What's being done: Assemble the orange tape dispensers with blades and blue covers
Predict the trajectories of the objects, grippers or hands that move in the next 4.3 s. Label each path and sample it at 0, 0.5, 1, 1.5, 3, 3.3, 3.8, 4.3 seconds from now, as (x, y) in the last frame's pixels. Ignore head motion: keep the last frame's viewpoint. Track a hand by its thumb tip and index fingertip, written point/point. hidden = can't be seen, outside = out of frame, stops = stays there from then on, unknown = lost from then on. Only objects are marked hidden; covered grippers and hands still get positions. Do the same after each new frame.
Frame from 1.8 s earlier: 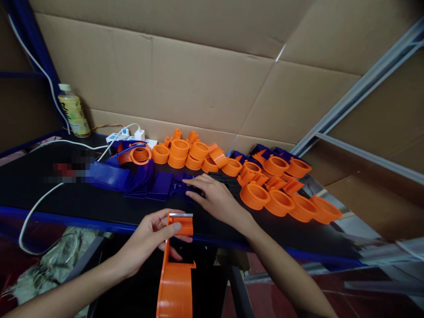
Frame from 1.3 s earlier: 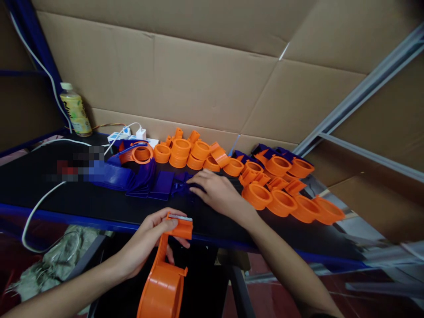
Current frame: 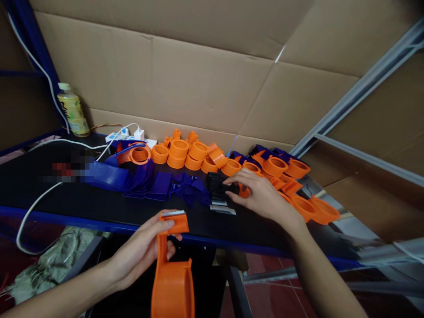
orange tape dispenser body: (172, 275) (188, 273) (172, 271) (164, 266) (158, 275) (157, 279) (158, 279) (163, 277)
black roller: (229, 187) (185, 216) (170, 214) (163, 208) (166, 215) (167, 219) (167, 220) (169, 213)
left hand: (174, 220)/(182, 213) (182, 231)/(185, 214) (170, 214)/(176, 212) (164, 207)/(168, 213) (171, 215)/(176, 215) (176, 223)/(175, 216) (171, 224)/(174, 215) (156, 214)/(177, 201)
right hand: (230, 191)/(225, 186) (192, 224)/(182, 219) (200, 221)/(185, 210) (187, 222)/(182, 207) (183, 234)/(184, 212) (184, 237)/(182, 218) (182, 236)/(179, 221) (198, 237)/(186, 217)

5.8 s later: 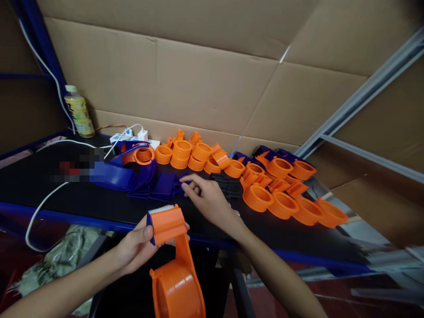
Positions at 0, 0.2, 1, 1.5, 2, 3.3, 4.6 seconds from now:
orange tape dispenser body: (177, 272) (175, 273) (184, 253) (187, 254) (187, 243) (188, 248) hidden
small blue side cap: (150, 228) (150, 232) (152, 214) (151, 219) (154, 221) (161, 241) hidden
blue plastic cover: (165, 185) (165, 185) (185, 168) (177, 211) (184, 215) (193, 234) hidden
left hand: (151, 223)/(173, 210) (152, 233)/(175, 213) (158, 207)/(169, 201) (158, 213)/(160, 202) (168, 219)/(162, 203) (179, 240)/(170, 207) (185, 226)/(201, 240)
right hand: (184, 186)/(181, 185) (171, 174)/(174, 167) (188, 157)/(185, 156) (181, 227)/(164, 208) (183, 228)/(171, 207) (204, 241)/(195, 220) unknown

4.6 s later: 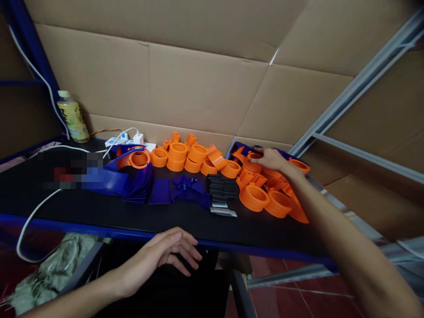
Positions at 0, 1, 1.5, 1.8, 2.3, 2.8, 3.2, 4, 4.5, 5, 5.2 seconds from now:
orange tape dispenser body: (215, 157) (215, 157) (219, 143) (224, 143) (208, 141) (216, 153) (213, 151) (186, 192) (171, 233) (152, 262) (149, 267)
left hand: (181, 229)/(197, 243) (188, 246)/(199, 257) (188, 247)/(199, 255) (186, 242)/(197, 247) (189, 247)/(198, 253) (191, 253)/(200, 259) (192, 256)/(200, 261) (159, 214)/(174, 198) (157, 208)/(168, 195) (160, 207)/(177, 217) (162, 210)/(176, 215)

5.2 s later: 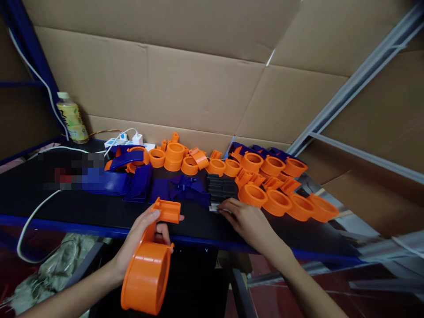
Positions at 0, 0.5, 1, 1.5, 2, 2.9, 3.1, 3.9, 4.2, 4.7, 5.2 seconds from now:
orange tape dispenser body: (149, 264) (155, 270) (156, 271) (165, 276) (161, 278) (155, 278) (155, 278) (158, 278) (159, 278) (174, 272) (158, 276)
serrated metal blade: hidden hidden (218, 202) (179, 215) (179, 213) (180, 215) (180, 214) (182, 216) (183, 217) (171, 210) (167, 211)
black roller: hidden hidden hidden hidden hidden hidden hidden hidden (221, 182) (183, 214) (166, 217)
left hand: (162, 209)/(176, 214) (168, 214)/(177, 212) (172, 216)/(179, 214) (181, 228)/(182, 224) (174, 221)/(182, 220) (173, 222)/(183, 222) (173, 222)/(181, 223) (175, 224)/(183, 224) (176, 224)/(183, 227) (178, 221)/(180, 215) (170, 217)/(174, 225)
right hand: (223, 209)/(218, 209) (223, 211)/(223, 212) (217, 205)/(222, 206) (182, 215)/(184, 215) (190, 191)/(182, 182) (179, 198)/(172, 195) (177, 196)/(173, 195) (225, 192)/(222, 189) (221, 182)/(217, 178) (195, 220)/(189, 214) (193, 233)/(171, 229)

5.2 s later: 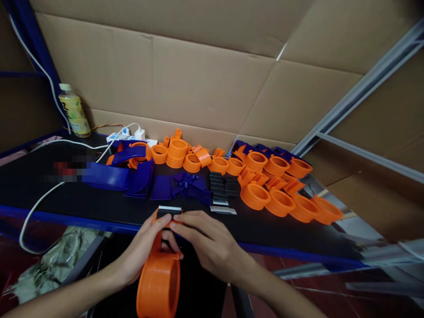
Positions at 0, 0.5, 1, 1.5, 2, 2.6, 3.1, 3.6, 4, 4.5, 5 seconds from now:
orange tape dispenser body: (159, 272) (158, 270) (159, 265) (157, 272) (155, 277) (183, 277) (178, 260) (168, 267) (166, 263) (168, 267) (169, 263)
serrated metal blade: (170, 208) (168, 204) (160, 200) (166, 204) (168, 209) (177, 204) (169, 210) (165, 199) (162, 203) (168, 213) (162, 206)
black roller: (169, 214) (168, 211) (161, 206) (166, 211) (167, 217) (177, 212) (174, 216) hidden hidden hidden hidden
small blue side cap: hidden hidden (179, 210) (180, 215) (180, 223) (193, 217) (177, 216) (163, 215) (152, 214) (157, 231) (157, 223)
blue plastic cover: (162, 187) (162, 187) (162, 187) (162, 187) (162, 187) (162, 187) (162, 187) (162, 187) (162, 187) (162, 187) (168, 174)
left hand: (172, 214)/(176, 222) (169, 209)/(176, 220) (162, 206)/(167, 209) (167, 211)/(169, 214) (173, 223)/(171, 218) (160, 222)/(182, 209) (168, 230)/(172, 203) (142, 213)/(182, 204) (159, 216)/(177, 215) (166, 233)/(179, 218) (167, 222)/(174, 209)
right hand: (196, 231)/(174, 226) (188, 181)/(181, 179) (184, 215)/(175, 197) (181, 229)/(178, 203) (184, 237)/(180, 211) (194, 229)/(187, 208) (185, 277)/(178, 255) (180, 255)/(176, 272) (194, 207)/(189, 206) (170, 171)/(175, 172) (176, 165)/(178, 167)

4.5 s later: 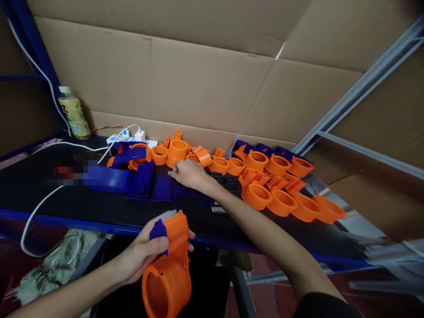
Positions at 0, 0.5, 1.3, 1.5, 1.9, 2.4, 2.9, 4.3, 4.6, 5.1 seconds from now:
orange tape dispenser body: (169, 269) (170, 265) (178, 249) (179, 254) (181, 253) (180, 252) (176, 252) (300, 229) stops
serrated metal blade: (168, 215) (162, 208) hidden hidden hidden hidden (154, 223) hidden hidden hidden
small blue side cap: (158, 233) (158, 225) (151, 224) (151, 224) (153, 228) (154, 227) (158, 247) (274, 211) stops
blue plastic cover: (162, 187) (168, 175) (182, 214) (178, 224) (182, 223) (182, 224) (190, 245) (287, 208) stops
left hand: (167, 236)/(180, 219) (168, 224)/(175, 210) (162, 222)/(161, 204) (158, 220)/(159, 201) (161, 224)/(158, 199) (162, 222)/(157, 199) (171, 248)/(168, 212) (179, 233)/(189, 223) (184, 233)/(194, 234) (187, 238)/(195, 242)
right hand: (170, 172)/(176, 173) (176, 166)/(178, 167) (195, 221)/(181, 205) (184, 243)/(174, 214) (187, 238)/(178, 215) (187, 240)/(179, 219) (190, 243)/(182, 215) (307, 237)/(300, 206) (314, 232)/(300, 214) (252, 171)/(250, 166)

